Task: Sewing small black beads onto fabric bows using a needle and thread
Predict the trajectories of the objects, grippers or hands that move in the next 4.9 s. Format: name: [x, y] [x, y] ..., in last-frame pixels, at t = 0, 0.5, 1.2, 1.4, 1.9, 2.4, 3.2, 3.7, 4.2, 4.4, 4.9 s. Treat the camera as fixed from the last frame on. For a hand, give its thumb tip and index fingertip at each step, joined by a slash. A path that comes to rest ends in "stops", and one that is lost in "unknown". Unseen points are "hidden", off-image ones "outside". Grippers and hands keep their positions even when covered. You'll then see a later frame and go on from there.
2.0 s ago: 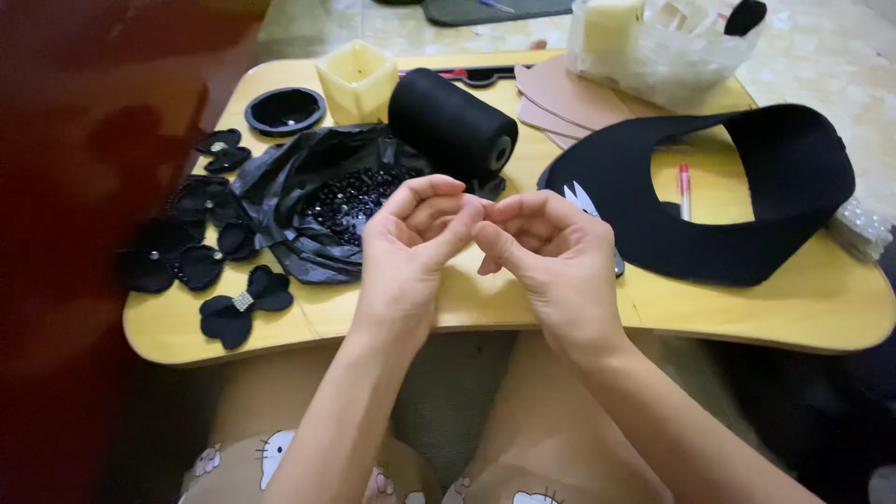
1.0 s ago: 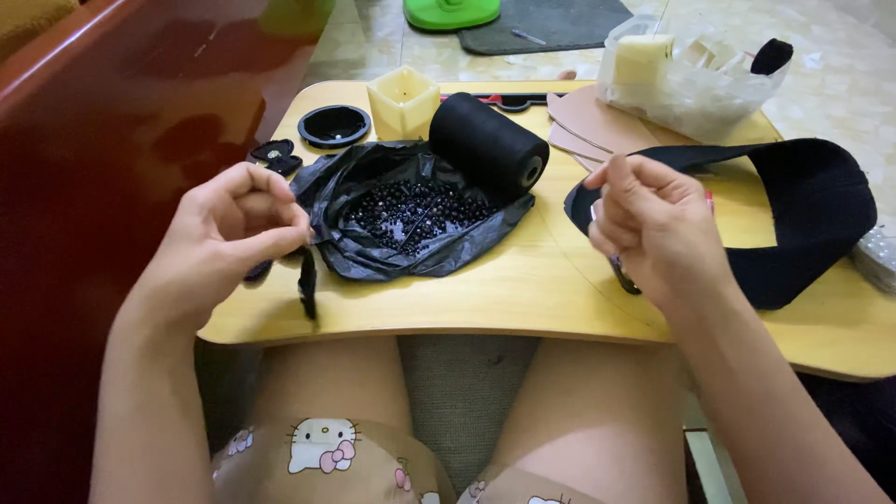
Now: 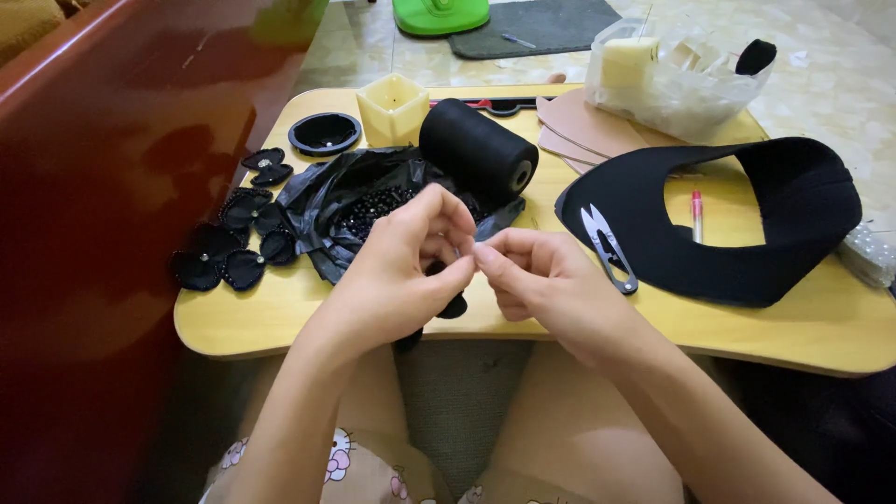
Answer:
black fabric bow with rhinestone band: [437, 311] [453, 298] [479, 299] [474, 290] [487, 273] [500, 271] [507, 274] stops
left hand: [465, 267]/[466, 244] [471, 289]/[468, 281] [483, 271]/[487, 262] [478, 262]/[484, 259] [483, 242]/[488, 237] [496, 244]/[493, 235] [489, 240]/[494, 234] [488, 240]/[495, 230] [488, 234]/[494, 237] stops
right hand: [483, 254]/[473, 275] [487, 272]/[493, 285] [492, 253]/[496, 267] [496, 239]/[512, 261] [519, 240]/[513, 240] [518, 238]/[514, 240] [518, 239]/[513, 237] [522, 233]/[519, 236] [517, 233]/[518, 230] [522, 231]/[521, 229] [528, 227]/[524, 227]

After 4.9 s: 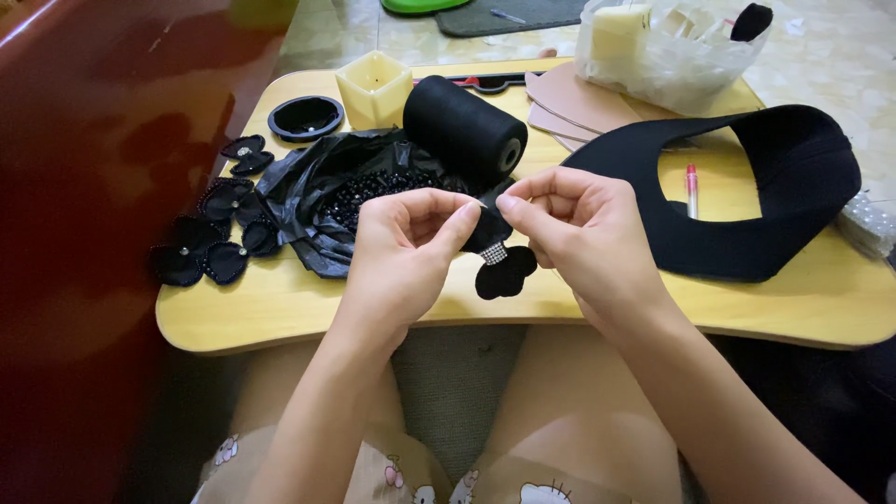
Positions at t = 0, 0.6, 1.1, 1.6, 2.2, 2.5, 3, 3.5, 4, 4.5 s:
black fabric bow with rhinestone band: [494, 253] [284, 251] [242, 289] [255, 297] stops
sewing needle with black thread: [487, 206] [542, 181] [587, 160] [503, 178] [495, 187] [486, 188] [480, 194] stops
left hand: [470, 214]/[481, 218] [256, 219]/[262, 221] [235, 262]/[235, 264] [389, 245]/[385, 245] [395, 244]/[389, 246] [415, 201]/[401, 188] [413, 193]/[388, 181] [434, 234]/[428, 237] [442, 233]/[433, 241] [373, 206]/[374, 185]
right hand: [511, 208]/[508, 209] [529, 205]/[532, 216] [565, 165]/[556, 166] [508, 190]/[506, 200] [504, 201]/[502, 206] [496, 206]/[491, 200] [492, 213]/[484, 206] stops

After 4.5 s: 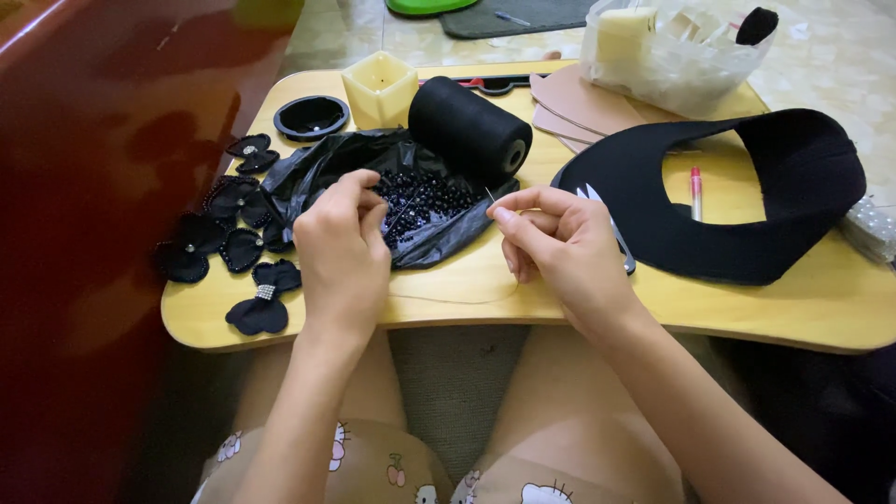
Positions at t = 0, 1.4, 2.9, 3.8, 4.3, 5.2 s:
black fabric bow with rhinestone band: [265, 294] [265, 294] [381, 332] [432, 290] [439, 267] [460, 255]
sewing needle with black thread: [490, 196] [482, 183] hidden [458, 245] [466, 237] hidden
left hand: [380, 205]/[382, 185] [486, 209]/[467, 184] [437, 256]/[445, 232] [459, 277]/[453, 263] [439, 252]/[435, 244] [456, 217]/[462, 208]
right hand: [503, 215]/[492, 207] [489, 208]/[488, 187] [492, 215]/[485, 173] [495, 244]/[475, 255] [490, 236]/[484, 252] [485, 226]/[481, 214]

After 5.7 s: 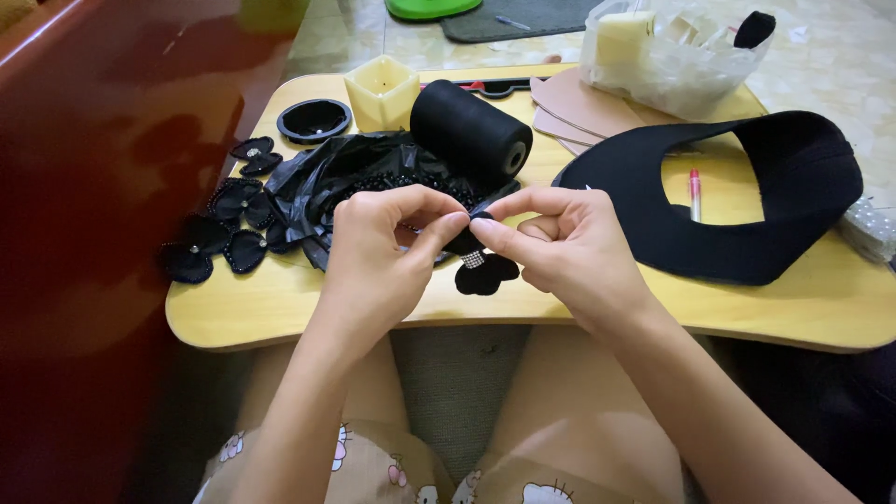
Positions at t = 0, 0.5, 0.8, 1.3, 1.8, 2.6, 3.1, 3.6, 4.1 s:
black fabric bow with rhinestone band: [473, 259] [483, 258] [482, 260] [484, 260] [489, 260] [369, 227] [262, 224] [417, 222] [470, 232]
sewing needle with black thread: hidden hidden hidden hidden hidden [515, 195] [571, 135] [496, 188] [459, 201]
left hand: [457, 219]/[464, 216] [476, 237]/[472, 213] [467, 225]/[472, 215] [462, 220]/[474, 218] [475, 223]/[478, 217] [346, 196]/[350, 187] [226, 197]/[231, 196] [393, 191]/[398, 189] [445, 208]/[449, 200]
right hand: [488, 230]/[487, 218] [496, 224]/[495, 210] [495, 227]/[495, 213] [494, 224]/[498, 213] [495, 226]/[503, 212] [518, 208]/[517, 200] [592, 145]/[591, 148] [519, 191]/[511, 188] [479, 238]/[463, 231]

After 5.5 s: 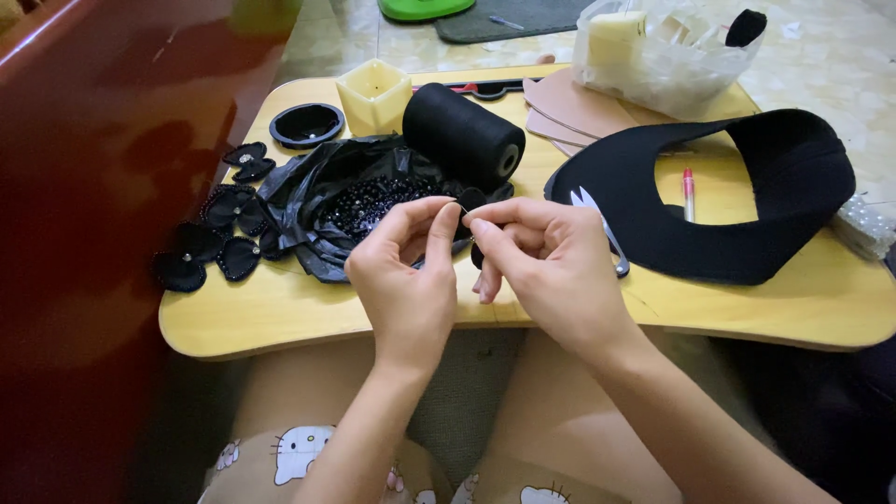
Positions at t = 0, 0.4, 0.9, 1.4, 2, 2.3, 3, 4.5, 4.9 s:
black fabric bow with rhinestone band: [476, 234] [470, 232] [492, 246] [355, 251] [251, 281] [307, 284] [424, 304] [443, 243] [447, 246]
sewing needle with black thread: [463, 210] [464, 208] [514, 179] [564, 149] [611, 131] [558, 144] [450, 263] [478, 223] [489, 200]
left hand: [451, 214]/[452, 207] [458, 222]/[453, 210] [487, 225]/[500, 227] [343, 219]/[347, 209] [243, 245]/[252, 233] [301, 243]/[314, 239] [432, 268]/[443, 268] [464, 215]/[462, 218] [465, 219]/[464, 226]
right hand: [479, 234]/[466, 233] [476, 227]/[474, 224] [483, 204]/[470, 218] [591, 136]/[581, 156] [635, 121]/[624, 141] [578, 141]/[556, 159] [468, 276]/[468, 289] [484, 235]/[473, 244] [517, 192]/[497, 202]

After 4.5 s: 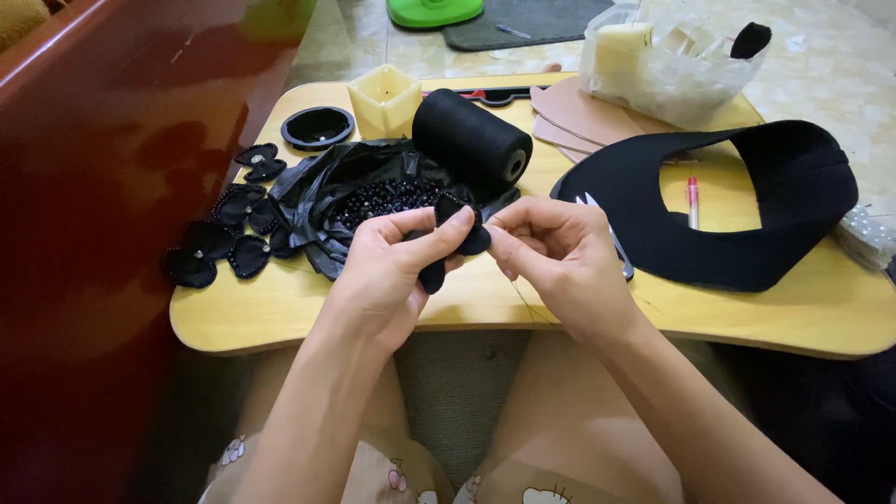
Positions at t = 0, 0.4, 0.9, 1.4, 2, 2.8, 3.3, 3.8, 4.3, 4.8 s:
black fabric bow with rhinestone band: [449, 245] [453, 248] [461, 255] [462, 257] [462, 258] [464, 258] [464, 257] [467, 262] [298, 243] [380, 259]
sewing needle with black thread: [484, 225] [495, 204] [496, 223] [496, 224] [496, 226] [496, 226] [487, 218] [483, 230] [613, 138] [501, 202]
left hand: [471, 218]/[469, 221] [472, 222]/[470, 229] [476, 231]/[481, 240] [477, 232]/[481, 241] [479, 231]/[485, 236] [479, 231]/[487, 238] [480, 231]/[488, 239] [487, 251]/[480, 257] [306, 251]/[273, 239] [389, 241]/[393, 251]
right hand: [490, 238]/[479, 246] [523, 195]/[504, 205] [503, 214]/[504, 216] [501, 216]/[504, 219] [499, 215]/[501, 216] [492, 220]/[495, 223] [489, 221]/[493, 208] [485, 228]/[487, 219] [638, 131]/[627, 133] [521, 211]/[511, 203]

